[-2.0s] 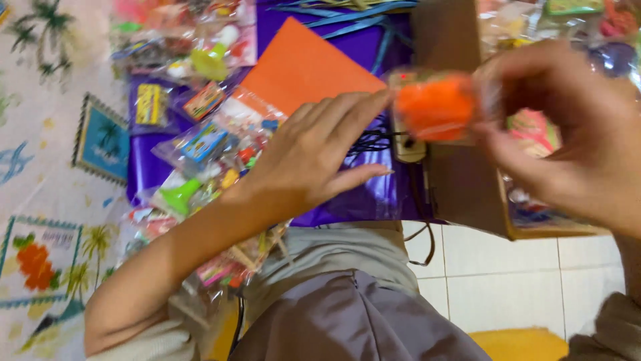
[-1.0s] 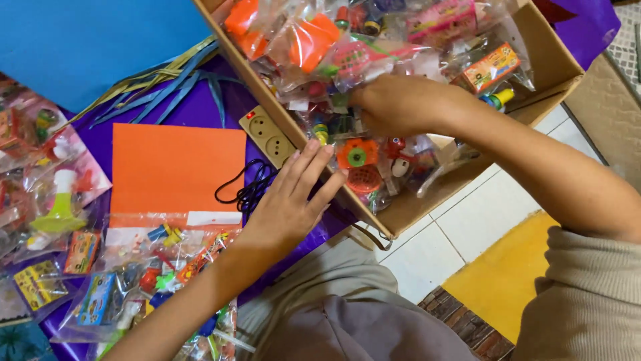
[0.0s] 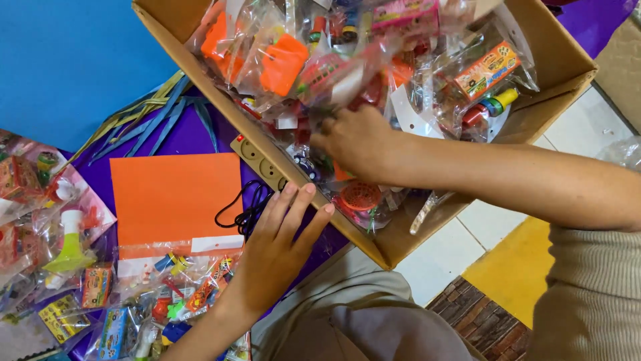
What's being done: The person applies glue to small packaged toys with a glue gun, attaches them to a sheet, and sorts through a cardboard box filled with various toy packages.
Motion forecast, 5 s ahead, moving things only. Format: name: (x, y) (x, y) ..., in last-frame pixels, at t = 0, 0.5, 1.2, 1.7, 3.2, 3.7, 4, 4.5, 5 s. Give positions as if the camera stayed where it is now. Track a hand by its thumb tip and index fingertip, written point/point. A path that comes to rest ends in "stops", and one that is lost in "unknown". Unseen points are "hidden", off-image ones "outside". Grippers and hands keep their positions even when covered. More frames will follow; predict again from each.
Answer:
dark toy car in clear packet: hidden hidden (309, 157) (200, 270) outside outside outside outside outside
blue hot glue gun: (177, 332) (177, 332) (177, 332) (177, 332) (177, 332) (186, 345) (218, 261) (188, 242) (139, 211)
left hand: (301, 223)/(329, 209) (306, 222)/(330, 207) (277, 248)/(276, 211) (184, 302)/(226, 218) outside outside outside outside (61, 346)/(82, 338)
right hand: (344, 152)/(313, 140) (322, 185)/(312, 154) (322, 146)/(315, 142) (247, 312)/(231, 306) (234, 333)/(189, 334) (222, 318)/(196, 312) (242, 263)/(226, 251) (204, 249)/(204, 241) (170, 213)/(167, 211)

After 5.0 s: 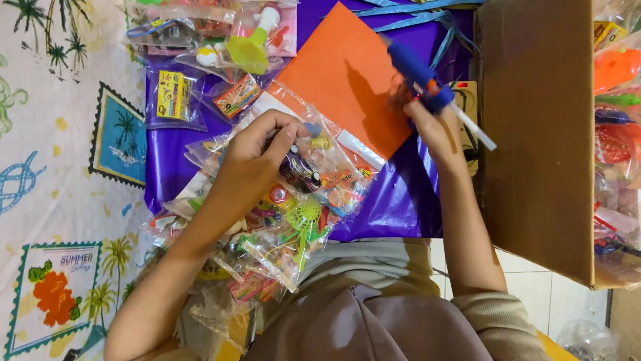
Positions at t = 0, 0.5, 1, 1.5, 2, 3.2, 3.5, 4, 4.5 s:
dark toy car in clear packet: (298, 168) (300, 193) (156, 271) (168, 271) (171, 277) (292, 183) (296, 203) (301, 204) (303, 206)
blue hot glue gun: (418, 76) (424, 57) (417, 57) (401, 48) (383, 49) (395, 162) (390, 161) (388, 158) (385, 158)
left hand: (292, 130)/(310, 139) (314, 149)/(326, 154) (127, 202)/(148, 200) (178, 214)/(176, 198) (166, 225)/(166, 211) (291, 164)/(292, 166) (293, 179)/(304, 168) (303, 172)/(306, 175) (304, 173)/(306, 177)
right hand: (396, 99)/(393, 95) (397, 82)/(397, 81) (408, 79)/(409, 78) (396, 78)/(396, 70) (379, 78)/(375, 70) (395, 172)/(397, 165) (390, 171)/(394, 164) stops

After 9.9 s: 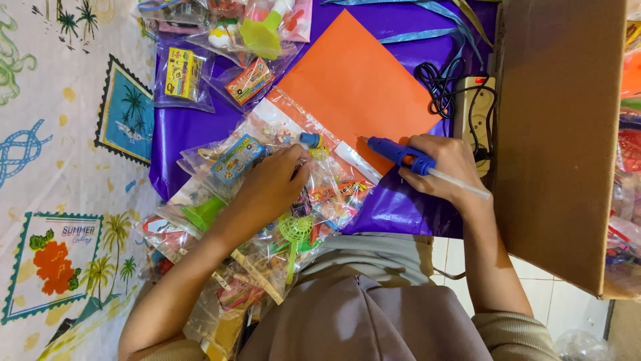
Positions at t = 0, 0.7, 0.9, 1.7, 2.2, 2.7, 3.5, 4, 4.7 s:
dark toy car in clear packet: (302, 201) (302, 202) (302, 202) (303, 201) (311, 187) (352, 177) (355, 175) (356, 178) (358, 180)
blue hot glue gun: (400, 154) (399, 157) (401, 159) (401, 172) (405, 172) (413, 149) (390, 154) (388, 152) (417, 149)
left hand: (306, 168)/(306, 173) (306, 168)/(307, 174) (308, 169)/(306, 173) (309, 167)/(309, 172) (312, 158)/(315, 152) (352, 146)/(351, 147) (351, 150)/(355, 138) (349, 145)/(351, 142) (359, 153)/(355, 151)
right hand: (397, 170)/(409, 156) (396, 172)/(407, 157) (398, 174)/(410, 160) (404, 177)/(411, 167) (417, 186)/(412, 168) (394, 159)/(405, 151) (384, 162)/(398, 152) (382, 162)/(397, 151) (405, 155)/(415, 151)

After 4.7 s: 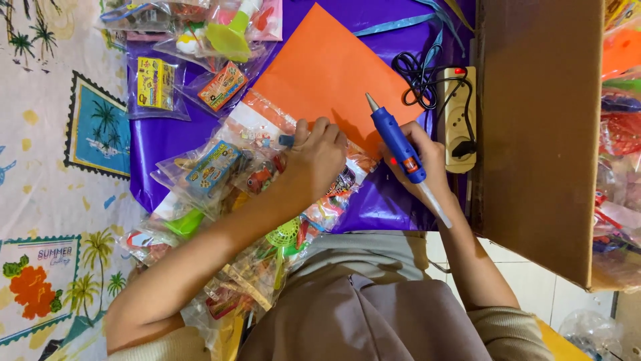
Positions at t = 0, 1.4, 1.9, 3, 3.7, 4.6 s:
dark toy car in clear packet: (342, 178) hidden hidden (336, 150) (339, 151) (340, 155)
blue hot glue gun: (398, 143) (429, 141) (433, 155) (383, 166) stops
left hand: (340, 151)/(337, 148) (375, 176)/(348, 158) (356, 157)/(347, 168) (340, 125)/(331, 150) (342, 128)/(334, 146) (346, 136)/(337, 150)
right hand: (385, 150)/(395, 146) (396, 150)/(391, 158) (401, 163)/(406, 155) (391, 173)/(388, 162) (392, 176)/(392, 168) (396, 173)/(409, 177)

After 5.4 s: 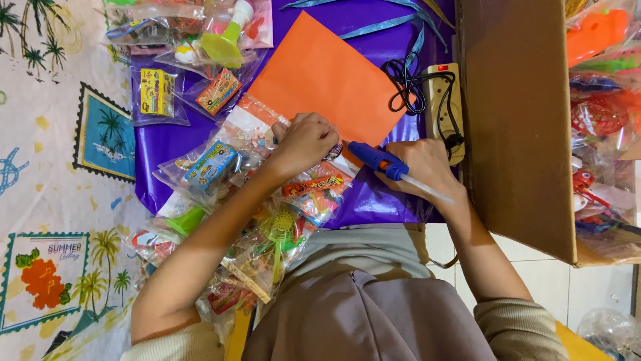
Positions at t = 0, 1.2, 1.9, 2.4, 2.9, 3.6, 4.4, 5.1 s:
blue hot glue gun: (377, 160) (392, 156) (387, 133) (383, 125) (403, 129) (411, 125) (417, 125) (416, 142)
left hand: (338, 132)/(330, 147) (337, 134)/(331, 143) (338, 137)/(332, 145) (337, 137)/(333, 145) (339, 135)/(334, 144) (361, 167)/(336, 139) (359, 171)/(340, 145) (349, 161)/(343, 157)
right hand: (385, 170)/(399, 167) (397, 175)/(404, 157) (378, 135)/(406, 164) (379, 126)/(403, 152) (396, 139)/(412, 133) (407, 125)/(424, 148) (414, 127)/(429, 153) (407, 144)/(423, 147)

